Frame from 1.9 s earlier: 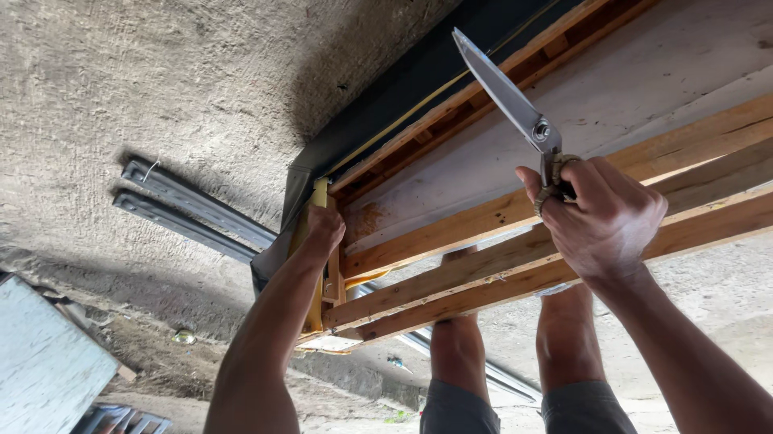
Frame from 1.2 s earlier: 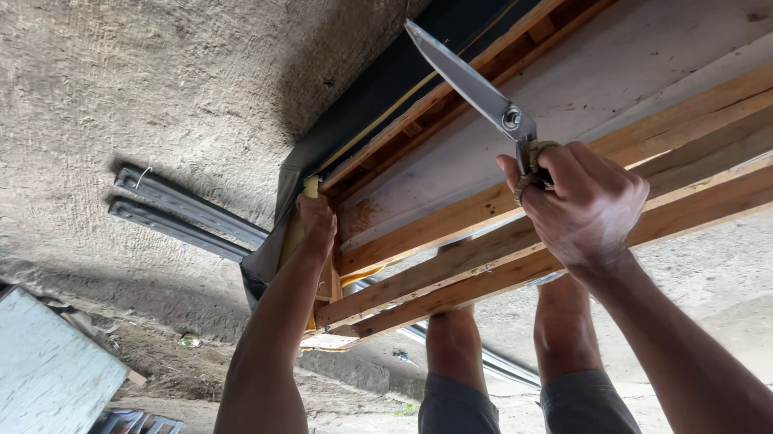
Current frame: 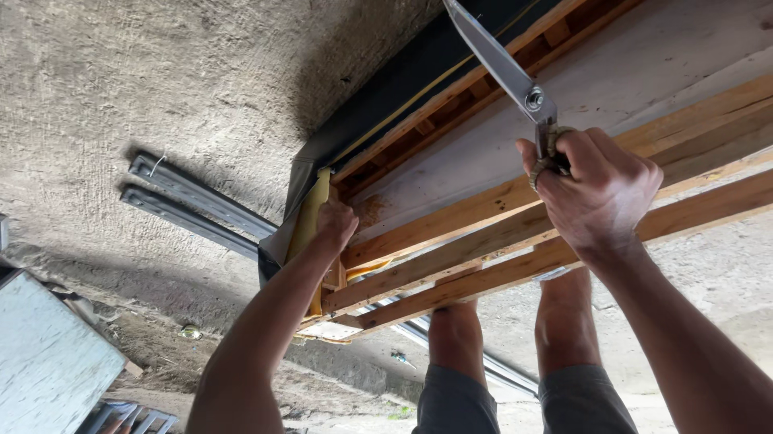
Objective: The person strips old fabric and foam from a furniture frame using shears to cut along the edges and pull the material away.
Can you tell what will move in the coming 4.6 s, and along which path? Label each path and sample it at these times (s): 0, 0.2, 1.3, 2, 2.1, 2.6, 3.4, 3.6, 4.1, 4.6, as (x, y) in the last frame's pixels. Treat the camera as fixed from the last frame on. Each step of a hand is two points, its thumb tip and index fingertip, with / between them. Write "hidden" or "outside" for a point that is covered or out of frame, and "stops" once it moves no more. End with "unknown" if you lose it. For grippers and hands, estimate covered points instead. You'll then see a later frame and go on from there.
large metal shears: (528, 92) (522, 98) (516, 100) (538, 87) (532, 89) (531, 98) (551, 93) (554, 97) (560, 92) (557, 88)
left hand: (337, 239)/(334, 229) (334, 240)/(329, 221) (340, 230)/(337, 228) (343, 224)/(344, 227) (359, 219)/(364, 221) (333, 222)/(333, 209) (340, 213)/(333, 208) (341, 225)/(336, 221) (341, 220)/(337, 212) (342, 222)/(341, 222)
right hand: (528, 146)/(562, 171) (525, 147)/(559, 172) (525, 145)/(556, 170) (537, 136)/(564, 163) (539, 138)/(563, 161) (529, 147)/(560, 177) (554, 157)/(573, 183) (558, 154)/(576, 177) stops

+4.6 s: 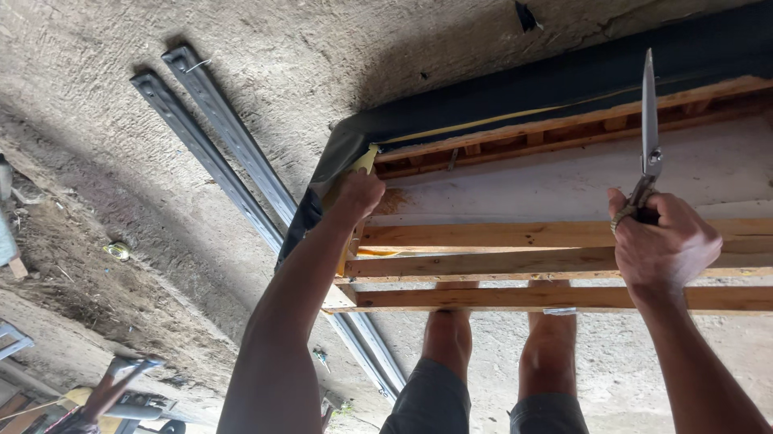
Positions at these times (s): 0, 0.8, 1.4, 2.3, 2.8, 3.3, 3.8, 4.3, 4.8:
large metal shears: (652, 152) (662, 157) (477, 204) (474, 198) (478, 193) (478, 191) (484, 190) (480, 185) (477, 186)
left hand: (373, 197)/(371, 197) (382, 182)/(374, 182) (363, 205)/(363, 201) (361, 204)/(368, 213) (353, 202)/(348, 204) (370, 206)/(374, 200) (366, 204)/(368, 202) (371, 210)/(373, 205) (374, 211)/(373, 202)
right hand: (630, 203)/(637, 223) (635, 208)/(644, 227) (466, 240)/(481, 253) (467, 230)/(476, 245) (473, 225)/(487, 244) (475, 223)/(490, 244) (482, 219)/(497, 237) (485, 216)/(495, 240) (495, 217)/(498, 239)

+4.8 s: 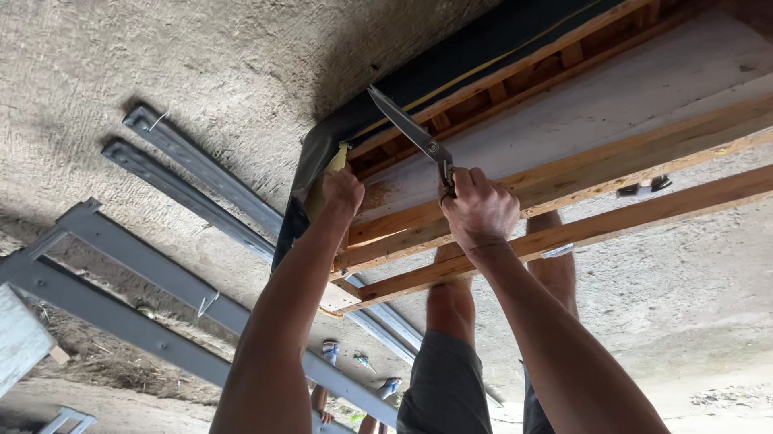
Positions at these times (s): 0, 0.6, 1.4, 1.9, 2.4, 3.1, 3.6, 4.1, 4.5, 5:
large metal shears: (429, 145) (430, 144) (428, 145) (436, 144) (446, 144) (457, 150) (454, 152) (462, 164) (454, 138) (458, 139)
left hand: (350, 200)/(347, 192) (345, 197)/(340, 185) (347, 197)/(335, 185) (346, 217)/(345, 210) (352, 203)/(350, 199) (353, 207)/(355, 195) (350, 195)/(350, 192) (347, 201)/(347, 184) (355, 210)/(351, 209) (367, 189)/(360, 193)
right hand: (456, 172)/(464, 193) (458, 168)/(466, 188) (458, 168)/(466, 191) (472, 168)/(477, 188) (478, 174)/(484, 194) (473, 172)/(482, 196) (468, 172)/(474, 192) (471, 165)/(477, 188) (486, 166)/(487, 191) (495, 169)/(494, 189)

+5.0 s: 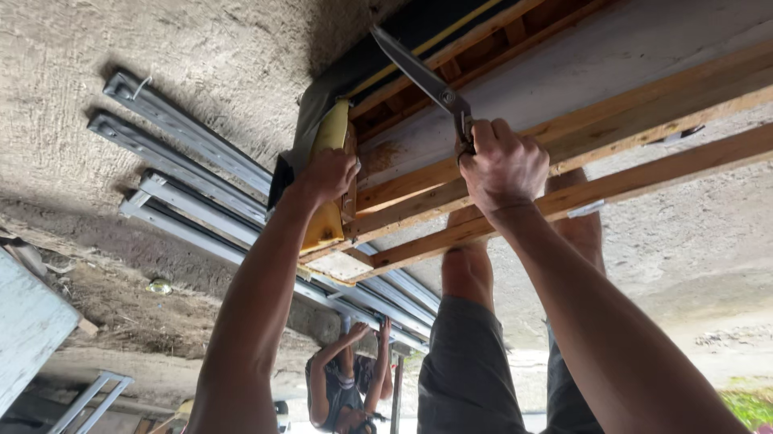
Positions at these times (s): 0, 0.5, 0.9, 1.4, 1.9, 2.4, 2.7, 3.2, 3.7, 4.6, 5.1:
large metal shears: (444, 94) (450, 89) (448, 88) (447, 78) (427, 91) (575, 37) outside outside (639, 13) outside outside
left hand: (359, 162)/(352, 166) (360, 176)/(359, 177) (364, 180)/(358, 179) (365, 186)/(366, 190) (371, 149)/(369, 142) (445, 147)/(442, 148) (518, 123)/(512, 131) (658, 81)/(643, 69) (664, 63)/(687, 60) (390, 89)/(381, 73) (345, 114)/(338, 108)
right hand: (488, 125)/(487, 147) (485, 126)/(489, 143) (482, 124)/(484, 136) (469, 113)/(481, 131) (447, 118)/(458, 131) (558, 91)/(593, 90) (767, 5)/outside (688, 72)/(706, 70) (654, 111)/(660, 101) (677, 26)/(706, 37) (688, 34)/(713, 41)

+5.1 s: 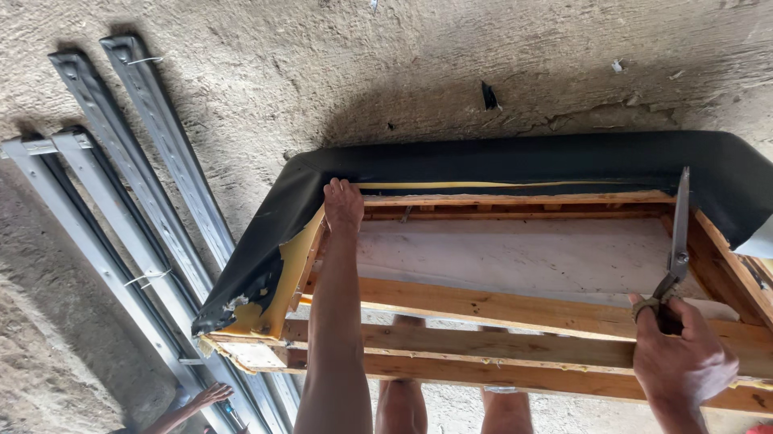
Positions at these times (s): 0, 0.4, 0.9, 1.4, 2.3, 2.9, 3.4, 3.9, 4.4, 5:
large metal shears: (678, 257) (687, 259) (697, 268) (688, 272) (682, 259) (684, 256) (681, 251) (676, 231) (697, 231) (701, 230)
long black vinyl strip: (507, 190) (507, 190) (498, 191) (502, 193) (501, 191) (489, 191) (491, 187) (486, 177) (493, 181) (477, 180)
left hand: (354, 199)/(349, 190) (349, 200)/(347, 194) (352, 201)/(343, 200) (351, 198)/(349, 191) (415, 201)/(411, 185) (440, 187)/(437, 190) (517, 194)/(512, 181) (591, 176)/(590, 176) (616, 174)/(609, 169) (608, 170)/(598, 172)
right hand: (650, 306)/(663, 319) (652, 312)/(667, 318) (654, 320)/(668, 329) (653, 318)/(667, 328) (656, 307)/(672, 316) (659, 298)/(671, 306) (665, 292)/(671, 302) (667, 275)/(669, 289) (687, 279)/(695, 284) (690, 283)/(704, 281)

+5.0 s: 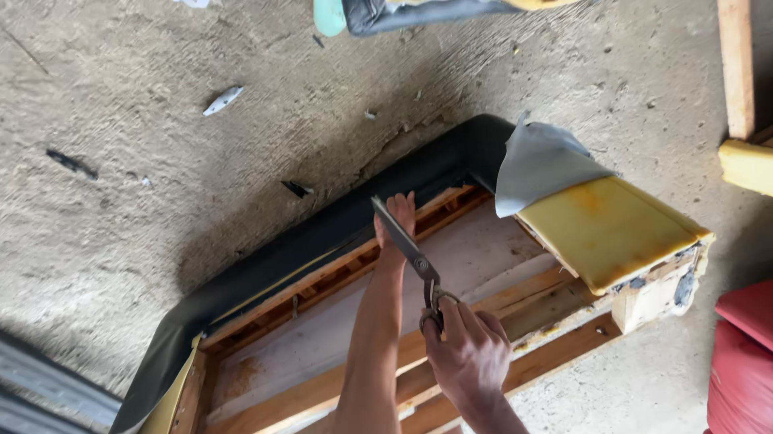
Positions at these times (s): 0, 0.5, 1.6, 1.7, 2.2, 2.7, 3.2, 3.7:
large metal shears: (418, 262) (415, 258) (418, 257) (433, 264) (430, 252) (421, 263) (414, 261) (405, 271)
long black vinyl strip: (320, 265) (306, 276) (186, 393) outside outside outside outside outside
left hand: (409, 203)/(402, 209) (404, 197)/(399, 214) outside outside outside (79, 405)/(66, 402) (411, 213)/(394, 216) (424, 213)/(422, 222)
right hand: (433, 312)/(442, 304) (426, 307)/(439, 300) (428, 310)/(439, 310) (440, 311)/(449, 315) (437, 312)/(447, 320) (433, 315)/(443, 315) (423, 313)/(435, 309) (418, 320)/(432, 309)

